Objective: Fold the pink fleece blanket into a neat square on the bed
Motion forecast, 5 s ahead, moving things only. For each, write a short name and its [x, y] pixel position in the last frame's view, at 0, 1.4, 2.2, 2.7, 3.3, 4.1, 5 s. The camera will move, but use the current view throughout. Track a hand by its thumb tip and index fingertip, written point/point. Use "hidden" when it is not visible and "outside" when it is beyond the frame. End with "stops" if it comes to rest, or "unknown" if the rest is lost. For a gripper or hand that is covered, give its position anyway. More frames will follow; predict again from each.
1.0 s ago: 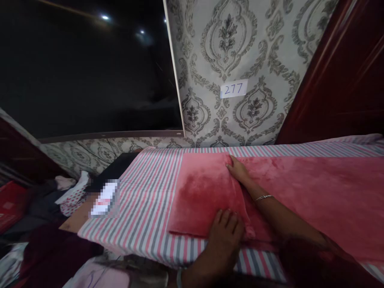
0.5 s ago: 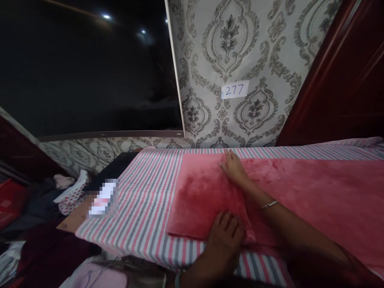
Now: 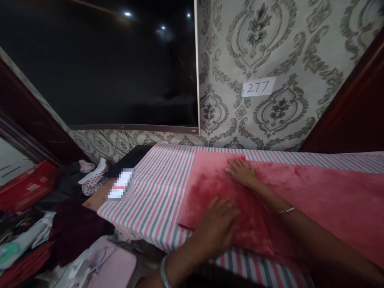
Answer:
pink fleece blanket: [294, 204] [249, 190] [228, 195] [234, 201] [234, 199] [239, 196] [248, 198]
left hand: [237, 226]/[242, 211] [194, 206]/[193, 182] [160, 195]/[158, 181] [200, 232]/[198, 207] [188, 206]/[192, 196] [190, 200]/[189, 185] [232, 184]/[231, 170]
right hand: [225, 169]/[226, 160] [222, 159]/[223, 157] [196, 159]/[195, 153] [201, 162]/[202, 155] [201, 160]/[203, 152] [207, 164]/[207, 157] outside

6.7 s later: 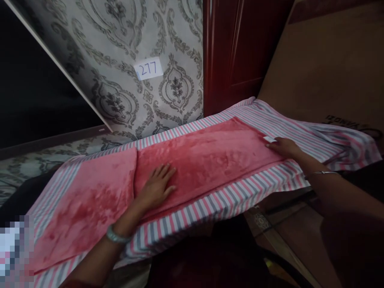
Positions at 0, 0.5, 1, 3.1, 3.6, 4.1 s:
pink fleece blanket: [177, 176] [171, 173] [179, 174] [152, 183] [150, 183] [148, 187]
left hand: [174, 184]/[175, 169] [173, 197]/[175, 180] [163, 150]/[162, 144] [172, 144]/[180, 148] [179, 148]/[175, 136] [161, 156]/[159, 145]

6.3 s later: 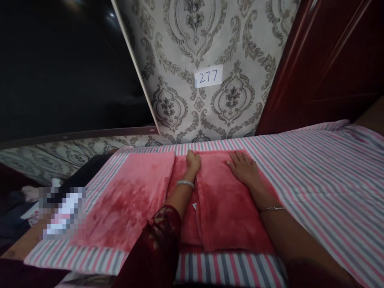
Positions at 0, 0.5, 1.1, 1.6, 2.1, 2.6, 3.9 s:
right hand: [228, 160]/[231, 154] [227, 161]/[230, 154] [227, 160]/[230, 154] [244, 179]/[246, 166] [260, 192]/[261, 179] stops

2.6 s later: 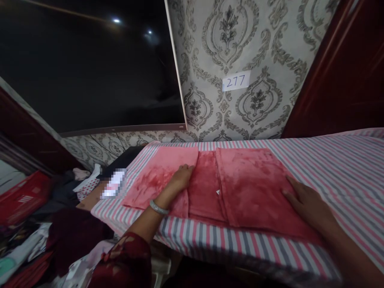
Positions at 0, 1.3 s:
left hand: [187, 177]/[194, 170] [203, 157]/[199, 150]

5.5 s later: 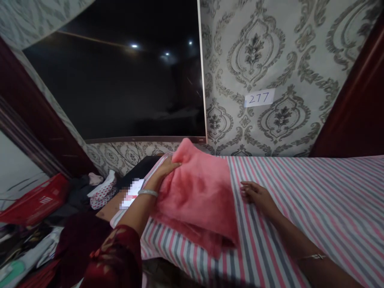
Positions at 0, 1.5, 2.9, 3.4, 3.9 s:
pink fleece blanket: hidden [286, 130] [271, 201] [281, 204] [272, 208]
right hand: [243, 187]/[241, 183] outside [348, 232]/[344, 235] [366, 243]/[362, 245] [348, 276]/[344, 241]

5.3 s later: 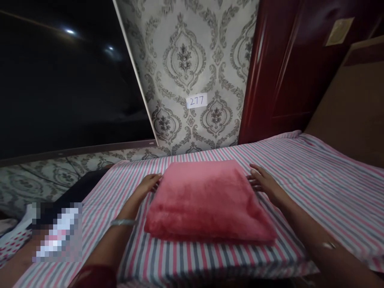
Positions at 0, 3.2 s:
left hand: [166, 173]/[162, 181] [175, 174]/[171, 174]
right hand: [250, 168]/[248, 165] [240, 175]/[240, 179]

